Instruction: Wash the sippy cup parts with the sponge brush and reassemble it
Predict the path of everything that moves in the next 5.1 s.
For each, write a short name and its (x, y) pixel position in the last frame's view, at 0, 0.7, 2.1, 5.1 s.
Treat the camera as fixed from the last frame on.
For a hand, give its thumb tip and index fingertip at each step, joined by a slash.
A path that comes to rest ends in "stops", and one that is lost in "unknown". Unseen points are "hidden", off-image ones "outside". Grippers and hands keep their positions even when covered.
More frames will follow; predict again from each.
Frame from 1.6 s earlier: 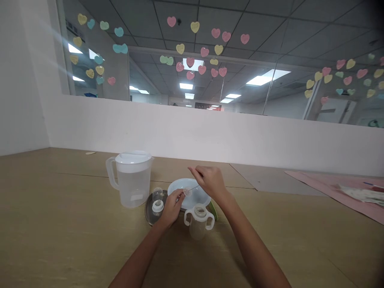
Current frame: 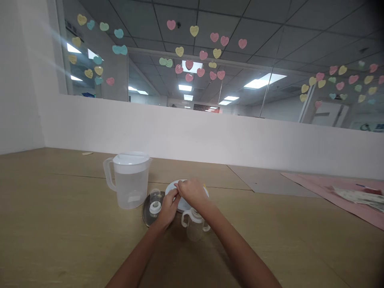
clear silicone nipple: (180, 189) (178, 187) (177, 187) (199, 194)
right hand: (179, 186)/(183, 189) (180, 183)/(176, 182) (209, 166)/(205, 164) (198, 202)/(189, 194)

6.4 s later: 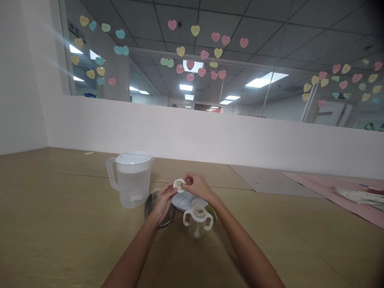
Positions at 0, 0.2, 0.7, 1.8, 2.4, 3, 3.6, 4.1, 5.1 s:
clear silicone nipple: hidden hidden hidden (180, 187) (182, 189) (184, 192) (184, 187) (184, 185) (200, 202)
white screw collar ring: (179, 185) (178, 187) (181, 188) (179, 189) (179, 190) (184, 193) (181, 188) (181, 187) (200, 208)
left hand: (177, 189)/(178, 183) (179, 190)/(180, 185) (176, 187)/(180, 186) (181, 196)/(180, 181) (182, 193)/(181, 184) (185, 197)/(186, 185) (182, 193)/(179, 183) (181, 194)/(179, 181) (202, 219)/(198, 204)
right hand: (182, 186)/(184, 185) (181, 179)/(182, 184) (181, 178)/(186, 187) (179, 177)/(187, 185) (178, 185)/(182, 186) (180, 183)/(189, 190) (183, 183)/(184, 181) (185, 182)/(187, 184) (208, 200)/(193, 204)

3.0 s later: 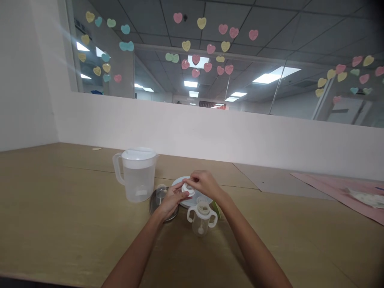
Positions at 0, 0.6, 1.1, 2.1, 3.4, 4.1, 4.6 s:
clear silicone nipple: (188, 188) (188, 183) (188, 182) (204, 199) hidden (202, 198) (202, 199)
white screw collar ring: (188, 190) (186, 185) (186, 184) (204, 205) stops
clear dome cap: (161, 191) (161, 191) (161, 191) (161, 191) (161, 191) (167, 189) (178, 192)
left hand: (189, 193)/(190, 181) (186, 190)/(184, 179) (186, 190)/(184, 177) (206, 216)/(202, 201) (209, 218)/(202, 204) (172, 187)/(173, 182) (164, 194)/(166, 185)
right hand: (185, 179)/(194, 186) (188, 179)/(188, 178) (189, 178)/(191, 181) (213, 197)/(198, 201) (196, 200)/(193, 194) (200, 210)/(200, 193) (200, 210)/(199, 198)

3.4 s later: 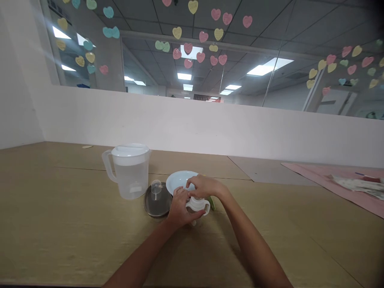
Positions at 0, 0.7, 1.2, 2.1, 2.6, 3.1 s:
clear dome cap: (157, 189) (161, 184) (172, 187) (196, 193) stops
left hand: (204, 211)/(197, 198) (166, 183)/(167, 177) (158, 190)/(160, 181) (193, 200)/(195, 191) (194, 201)/(196, 193) (192, 202)/(192, 190)
right hand: (190, 195)/(187, 189) (195, 204)/(194, 187) (194, 204)/(193, 192) (196, 204)/(201, 187) stops

